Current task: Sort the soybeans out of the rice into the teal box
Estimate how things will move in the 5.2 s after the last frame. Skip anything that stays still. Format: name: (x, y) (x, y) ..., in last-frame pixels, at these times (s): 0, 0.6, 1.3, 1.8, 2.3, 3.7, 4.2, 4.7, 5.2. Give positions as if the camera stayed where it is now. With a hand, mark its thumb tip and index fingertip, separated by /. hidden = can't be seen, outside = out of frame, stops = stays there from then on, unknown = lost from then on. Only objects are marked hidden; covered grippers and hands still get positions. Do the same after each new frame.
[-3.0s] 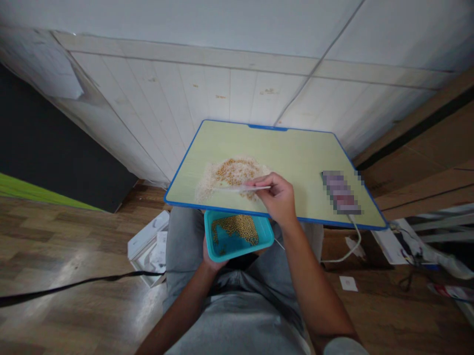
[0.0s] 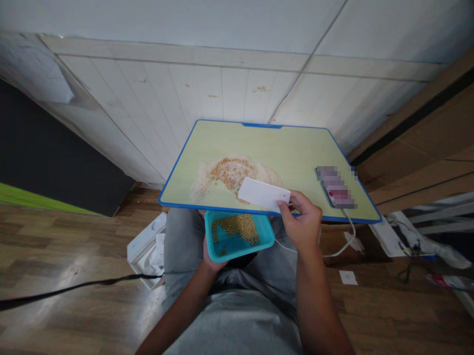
white plastic card: (264, 195) (263, 197) (257, 200) (267, 190) (256, 200) (275, 186) (277, 185) (267, 184) (264, 183)
right hand: (280, 200)/(277, 197) (279, 202)/(277, 199) (274, 203)/(272, 200) (281, 198)/(280, 193) (271, 206)/(269, 201) (286, 196)/(287, 190) (287, 195)/(287, 189) (280, 192)/(278, 186) (278, 191)/(275, 186)

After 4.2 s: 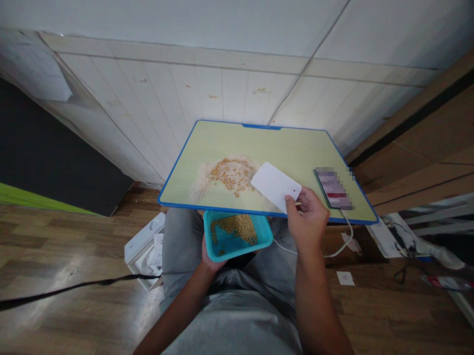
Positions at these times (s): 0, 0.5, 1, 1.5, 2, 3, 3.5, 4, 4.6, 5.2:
white plastic card: (276, 186) (266, 185) (264, 184) (262, 185) (260, 188) (253, 188) (253, 193) (250, 192) (248, 193) (248, 195)
right hand: (286, 196)/(286, 190) (279, 193)/(277, 187) (277, 192)/(275, 186) (276, 191)/(274, 186) (276, 192)/(273, 188) (269, 192)/(266, 189) (269, 195)/(266, 192) (266, 194)/(264, 191) stops

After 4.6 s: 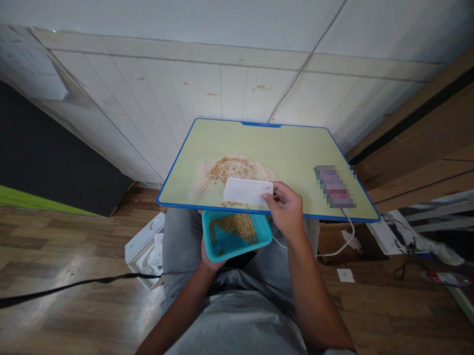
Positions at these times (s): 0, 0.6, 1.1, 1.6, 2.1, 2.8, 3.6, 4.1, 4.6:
white plastic card: (248, 192) (248, 194) (248, 195) (248, 195) (248, 195) (248, 196) (247, 197) (239, 196) (249, 197)
right hand: (264, 194)/(261, 192) (264, 196)/(262, 193) (264, 197)/(262, 194) (264, 197)/(262, 193) (264, 197)/(262, 194) (263, 197)/(261, 194) (264, 198)/(262, 195) (256, 198)/(251, 193) (262, 205)/(262, 200)

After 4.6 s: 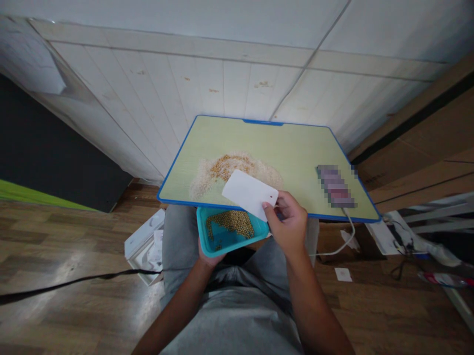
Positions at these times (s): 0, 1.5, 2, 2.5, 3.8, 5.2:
white plastic card: (250, 194) (266, 202) (264, 198) (261, 198) (246, 205) (285, 204)
right hand: (263, 203)/(263, 197) (281, 208)/(280, 204) (279, 205)/(277, 201) (276, 204)/(274, 201) (257, 214)/(258, 212) (294, 213)/(298, 210)

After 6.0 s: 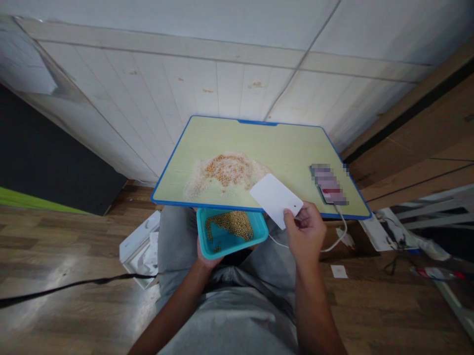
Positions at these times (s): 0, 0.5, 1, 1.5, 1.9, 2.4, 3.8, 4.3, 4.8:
white plastic card: (276, 200) (282, 189) (279, 190) (277, 189) (277, 190) (274, 189) (271, 188) (272, 188) (269, 193)
right hand: (284, 209)/(287, 208) (290, 200)/(294, 196) (286, 199)/(289, 196) (285, 199)/(287, 195) (285, 199)/(287, 195) (283, 198)/(285, 194) stops

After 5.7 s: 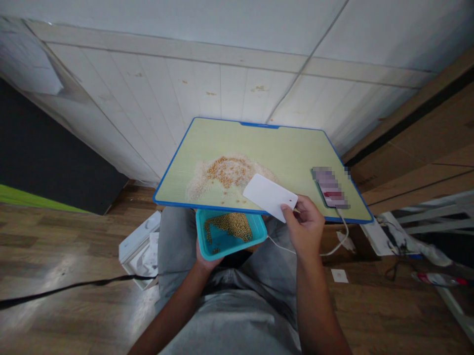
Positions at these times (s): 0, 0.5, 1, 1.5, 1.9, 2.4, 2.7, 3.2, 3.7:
white plastic card: (270, 197) (259, 198) (239, 196) (230, 190) (225, 192) (218, 196) (219, 198) (209, 196) (219, 195)
teal plastic box: (230, 232) (228, 232) (218, 228) (215, 228) stops
left hand: (209, 216)/(231, 207) (205, 220)/(224, 212) (194, 219)/(216, 211) (191, 218)/(212, 208) (191, 220)/(212, 210) stops
right hand: (282, 205)/(282, 201) (272, 205)/(271, 202) (252, 203)/(250, 199) (245, 196)/(242, 193) (241, 196)/(237, 195) (235, 198)/(230, 197) (235, 200)/(231, 198) (227, 198)/(223, 196) (237, 199)/(233, 197)

